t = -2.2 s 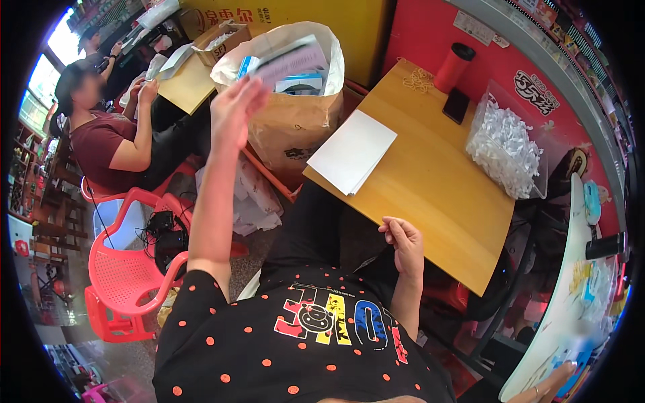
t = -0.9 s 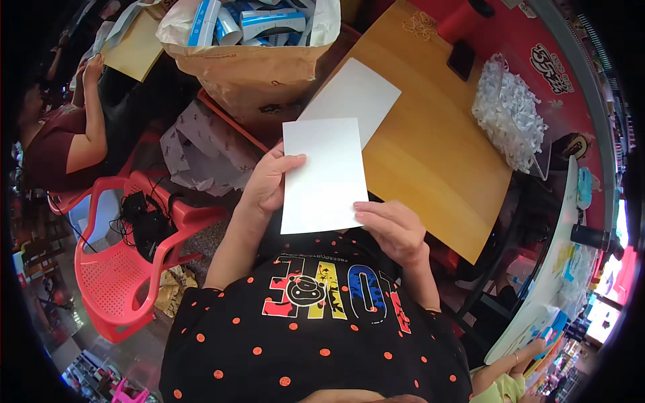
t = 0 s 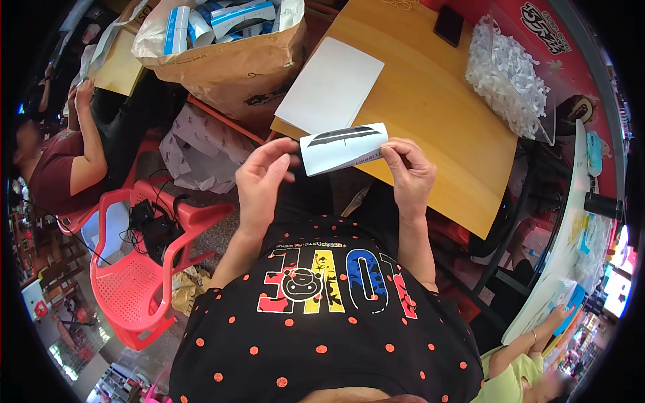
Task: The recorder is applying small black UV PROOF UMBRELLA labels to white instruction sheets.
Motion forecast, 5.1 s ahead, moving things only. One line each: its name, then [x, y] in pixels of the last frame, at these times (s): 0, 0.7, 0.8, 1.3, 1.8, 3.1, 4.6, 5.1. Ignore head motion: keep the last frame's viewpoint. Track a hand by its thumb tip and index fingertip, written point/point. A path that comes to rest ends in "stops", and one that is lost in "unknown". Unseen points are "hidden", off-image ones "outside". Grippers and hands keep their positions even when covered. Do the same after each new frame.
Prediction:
white sheet with umbrella print: [344, 148] [333, 148] [332, 147] [332, 151] [330, 151] [334, 150] [356, 143] [352, 142]
left hand: [290, 163]/[292, 143] [310, 164]/[320, 154] [309, 162]/[318, 153] [307, 160]/[318, 154] [303, 158]/[316, 153] [321, 162]/[327, 152] [354, 166]/[354, 152] [343, 163]/[347, 149]
right hand: [382, 150]/[381, 147] [371, 149]/[375, 151] [370, 149]/[374, 151] [370, 149]/[369, 146] [367, 150]/[365, 147] [363, 155]/[363, 145] [393, 162]/[398, 159] [395, 158]/[400, 156]

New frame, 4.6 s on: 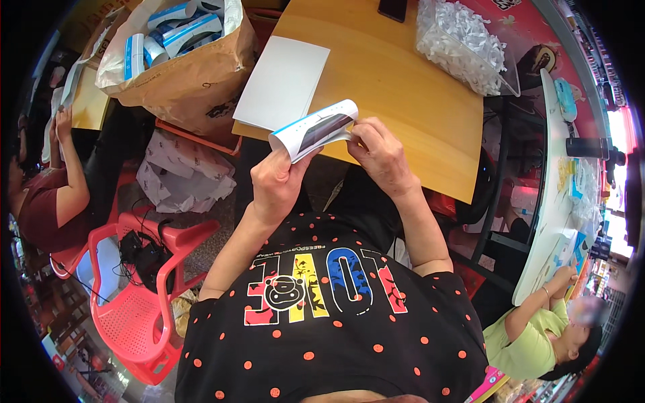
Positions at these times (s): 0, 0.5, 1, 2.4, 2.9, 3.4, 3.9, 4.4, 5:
white sheet with umbrella print: [314, 130] [309, 130] [312, 137] [320, 131] [296, 122] [296, 118] [299, 127] [302, 134] [309, 135]
left hand: [313, 151]/[310, 137] [303, 150]/[303, 135] [301, 159]/[301, 144] [308, 154]/[311, 138] [283, 133]/[290, 126] [282, 127]/[289, 122] [283, 137]/[292, 130] [291, 142]/[298, 136] [309, 140]/[303, 135]
right hand: [354, 140]/[357, 135] [355, 136]/[360, 133] [350, 144]/[350, 143] [374, 148]/[380, 148] [458, 3]/[470, 1] [338, 124]/[344, 118] [343, 124]/[347, 124] [335, 130]/[335, 122] [324, 137]/[326, 128]

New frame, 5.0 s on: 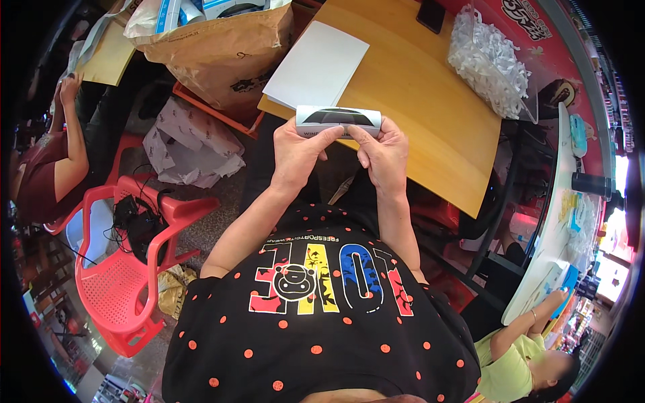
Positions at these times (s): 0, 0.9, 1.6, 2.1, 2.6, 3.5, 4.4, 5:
white sheet with umbrella print: [339, 122] [326, 134] outside stops
white sheet with umbrella print: [316, 68] [316, 68] [316, 68] [318, 64] [321, 139] [336, 141] [337, 132] [333, 135]
left hand: [339, 127]/[332, 121] [289, 127]/[287, 134] [224, 88]/[232, 81] [260, 137]/[268, 135] [293, 136]/[300, 107] [309, 150]/[333, 144] [314, 149]/[320, 141] [313, 147]/[316, 144]
right hand: [354, 127]/[357, 119] [366, 135]/[363, 147] [329, 117]/[344, 85] [331, 112]/[332, 106] [362, 187]/[364, 179] [375, 135]/[369, 135] [378, 131]/[375, 132] [369, 134]/[366, 133]

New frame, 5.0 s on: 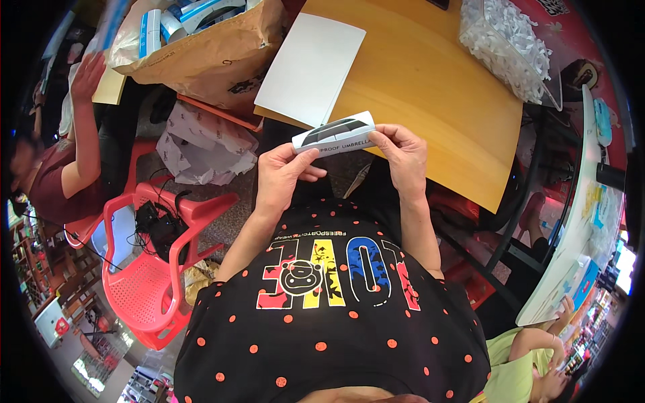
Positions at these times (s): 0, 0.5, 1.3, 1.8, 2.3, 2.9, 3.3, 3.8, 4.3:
white sheet with umbrella print: [335, 135] [339, 140] [334, 142] [334, 140] [335, 140] [328, 139] [320, 136] [332, 132] [330, 128]
left hand: [313, 151]/[317, 146] [313, 151]/[323, 144] [312, 150]/[324, 143] [313, 144]/[326, 143] [314, 144]/[326, 141] [316, 149]/[323, 140] [312, 152]/[316, 138] [323, 153]/[326, 137] [328, 149]/[327, 132]
right hand: [373, 133]/[370, 131] [375, 132]/[372, 132] [359, 140]/[357, 134] [356, 141]/[355, 135] [356, 142]/[354, 136] [360, 141]/[359, 131] [367, 152]/[367, 139] [372, 151]/[375, 146] [372, 140]/[372, 134]

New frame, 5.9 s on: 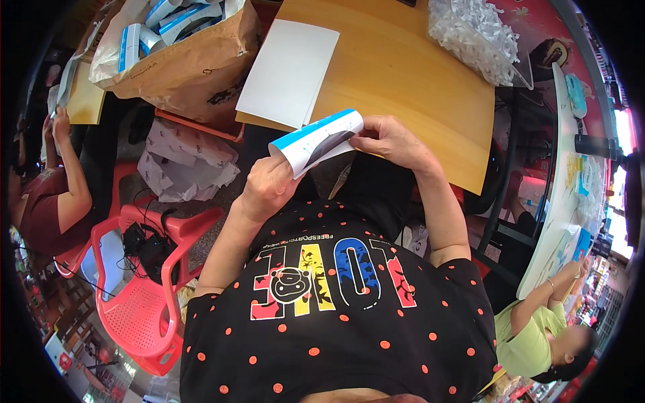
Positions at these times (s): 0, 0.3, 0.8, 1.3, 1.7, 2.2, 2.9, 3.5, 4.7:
white sheet with umbrella print: [317, 142] [322, 141] [323, 135] [326, 136] [325, 127] [326, 120] [321, 134] [324, 130] [159, 19]
white adhesive backing strip: hidden hidden [343, 147] [543, 49] hidden hidden hidden hidden hidden
left hand: [305, 166]/[306, 152] [306, 167]/[310, 154] [311, 161]/[314, 146] [319, 155]/[321, 140] [313, 143]/[317, 131] [307, 127]/[317, 122] [302, 138]/[312, 133] [325, 139]/[316, 130] [119, 47]/[117, 50]
right hand: [353, 141]/[348, 137] [366, 145]/[365, 150] [362, 154]/[364, 142] [552, 77]/[552, 77] [518, 64]/[524, 65] [372, 132]/[379, 128] [359, 137]/[352, 129] [343, 136]/[345, 130] [336, 120]/[334, 103]

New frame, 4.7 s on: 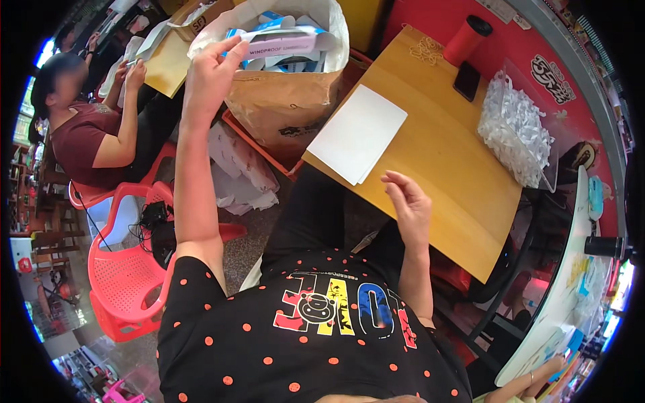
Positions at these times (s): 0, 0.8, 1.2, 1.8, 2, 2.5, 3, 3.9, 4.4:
white sheet with umbrella print: [358, 133] [359, 131] [357, 135] [348, 228] [361, 230] [392, 207] [382, 200] [375, 199] [373, 201]
left hand: [240, 48]/[234, 48] [286, 180]/[291, 173] [295, 190]/[305, 187] [326, 231]/[339, 211] [333, 241]/[350, 245] [341, 213]/[351, 202] [358, 213]/[369, 204] [352, 196]/[363, 195] [352, 197]/[365, 200]
right hand: [388, 187]/[390, 173] [365, 182]/[363, 175] [374, 189]/[373, 179] [389, 257]/[389, 252] [402, 235]/[399, 230] [424, 218]/[424, 214] [412, 210]/[415, 209] [403, 205]/[407, 201] [400, 207]/[399, 203]

